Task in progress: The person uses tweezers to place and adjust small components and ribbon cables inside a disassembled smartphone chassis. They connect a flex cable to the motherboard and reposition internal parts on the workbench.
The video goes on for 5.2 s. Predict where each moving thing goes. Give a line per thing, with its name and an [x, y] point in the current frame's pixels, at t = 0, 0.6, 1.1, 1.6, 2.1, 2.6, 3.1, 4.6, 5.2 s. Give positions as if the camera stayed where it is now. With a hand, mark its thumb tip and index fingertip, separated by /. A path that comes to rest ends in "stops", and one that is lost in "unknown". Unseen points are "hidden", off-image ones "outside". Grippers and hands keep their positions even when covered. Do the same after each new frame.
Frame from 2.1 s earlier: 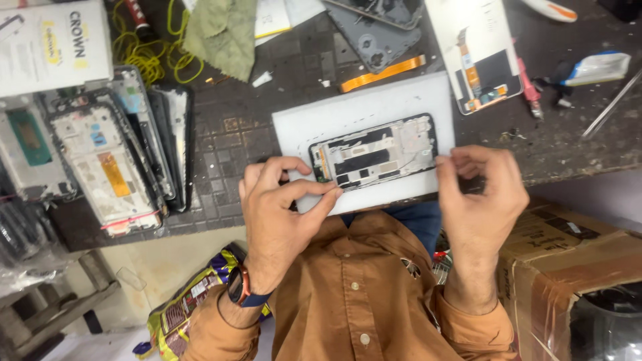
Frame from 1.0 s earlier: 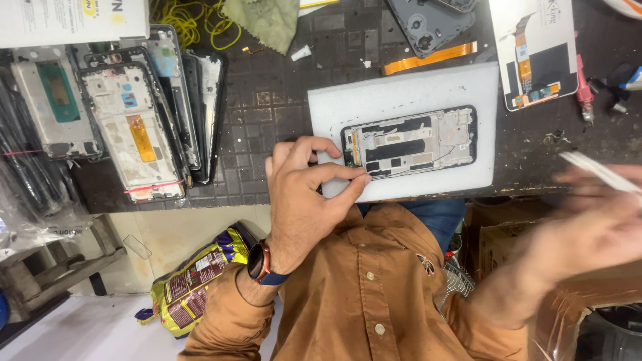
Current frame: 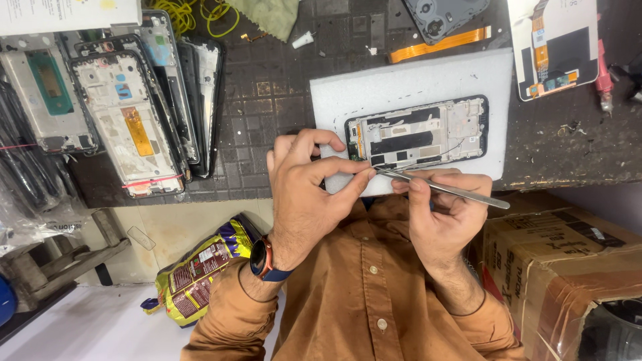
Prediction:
metal tweezers: [442, 188] [442, 191] [451, 194] [477, 197] [500, 198] [512, 197] [530, 201] [510, 197] [504, 202]
left hand: [369, 173]/[362, 167] [369, 172]/[362, 167] [370, 174]/[363, 166] [369, 174]/[362, 167] [368, 173]/[362, 167] [368, 173]/[362, 167] [372, 175]/[364, 165] [430, 171]/[428, 163] [431, 171]/[429, 164]
right hand: [418, 180]/[445, 178] [414, 181]/[443, 177] [421, 179]/[450, 178] [445, 178]/[475, 180] [471, 172]/[498, 182] [487, 170]/[513, 179] [510, 188]/[519, 179] [470, 178]/[488, 177] [467, 181]/[487, 181]

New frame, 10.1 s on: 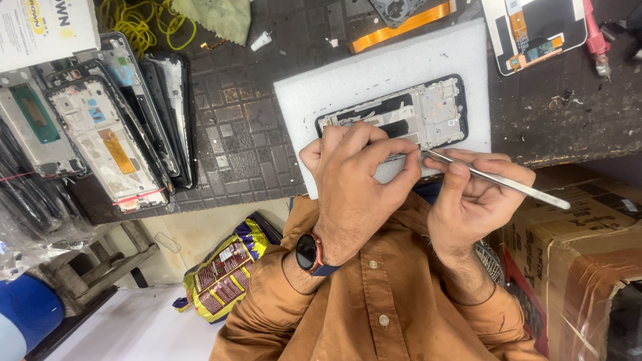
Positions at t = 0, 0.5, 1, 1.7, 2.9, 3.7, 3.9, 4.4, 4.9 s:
metal tweezers: [497, 178] [499, 180] [498, 182] [498, 185] [498, 184] [497, 184] [498, 183] [491, 194] [500, 184]

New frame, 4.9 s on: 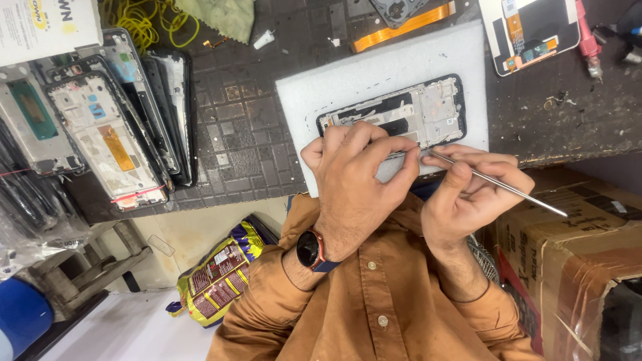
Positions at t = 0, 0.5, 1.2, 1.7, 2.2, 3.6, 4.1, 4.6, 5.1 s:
metal tweezers: [497, 183] [498, 173] [496, 172] [496, 174] [495, 176] [510, 175] [513, 171] [510, 169] [507, 171]
left hand: [416, 154]/[407, 145] [411, 158]/[407, 146] [404, 160]/[408, 146] [406, 159]/[408, 146] [405, 159]/[407, 147] [417, 161]/[410, 147] [423, 152]/[410, 150] [427, 151]/[413, 152] [428, 151]/[412, 151]
right hand: [459, 163]/[484, 164] [461, 159]/[482, 159] [455, 159]/[479, 158] [453, 157]/[479, 158] [450, 156]/[478, 161] [459, 158]/[479, 157] [463, 153]/[482, 155] [460, 151]/[481, 153] [456, 149]/[476, 149]

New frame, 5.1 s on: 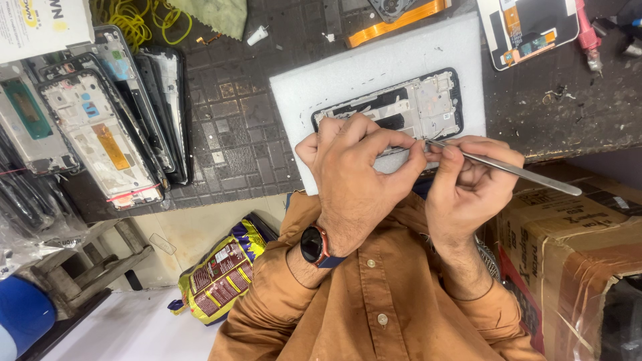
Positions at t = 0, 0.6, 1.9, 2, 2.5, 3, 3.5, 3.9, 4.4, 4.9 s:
metal tweezers: [504, 166] [513, 160] [567, 183] [599, 174] [641, 62] outside [635, 61] [607, 71] stops
orange flex ribbon cable: [398, 23] [398, 23] [398, 23] [398, 23] [398, 23] [398, 23] [384, 25] [359, 15] [471, 230] [371, 190]
left hand: [423, 146]/[408, 147] [416, 152]/[404, 149] [298, 159]/[289, 161] [297, 159]/[290, 160] [300, 132]/[284, 132] [337, 40]/[326, 52] [331, 27]/[323, 47] [309, 49]/[302, 68] [389, 236]/[370, 242] [315, 211]/[311, 216]
right hand: [452, 144]/[472, 145] [465, 144]/[483, 146] [535, 153]/[545, 138] [568, 154]/[589, 126] [614, 89]/outside [596, 95]/[639, 82] [588, 99]/[632, 84] [607, 116]/outside [410, 264]/[417, 194] [418, 192]/[429, 160]

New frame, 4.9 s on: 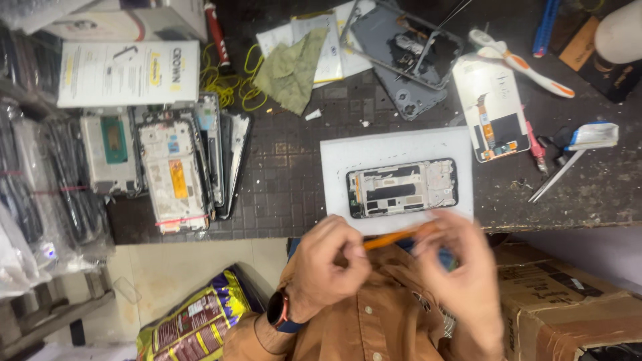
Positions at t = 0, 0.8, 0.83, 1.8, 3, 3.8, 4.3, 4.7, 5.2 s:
metal tweezers: [557, 175] [588, 167] [591, 168] [428, 213] [415, 224] [407, 237] [403, 237] stops
orange flex ribbon cable: [391, 239] [292, 188] [293, 197] hidden hidden hidden hidden hidden hidden
left hand: [358, 246]/[351, 250] [242, 211]/[261, 222] [240, 215]/[256, 230] [357, 198]/[346, 197] stops
right hand: [432, 244]/[442, 219] [577, 191]/[593, 181] [581, 193]/[596, 182] [400, 209]/[421, 203] [384, 212]/[407, 211] [377, 219]/[398, 215] stops

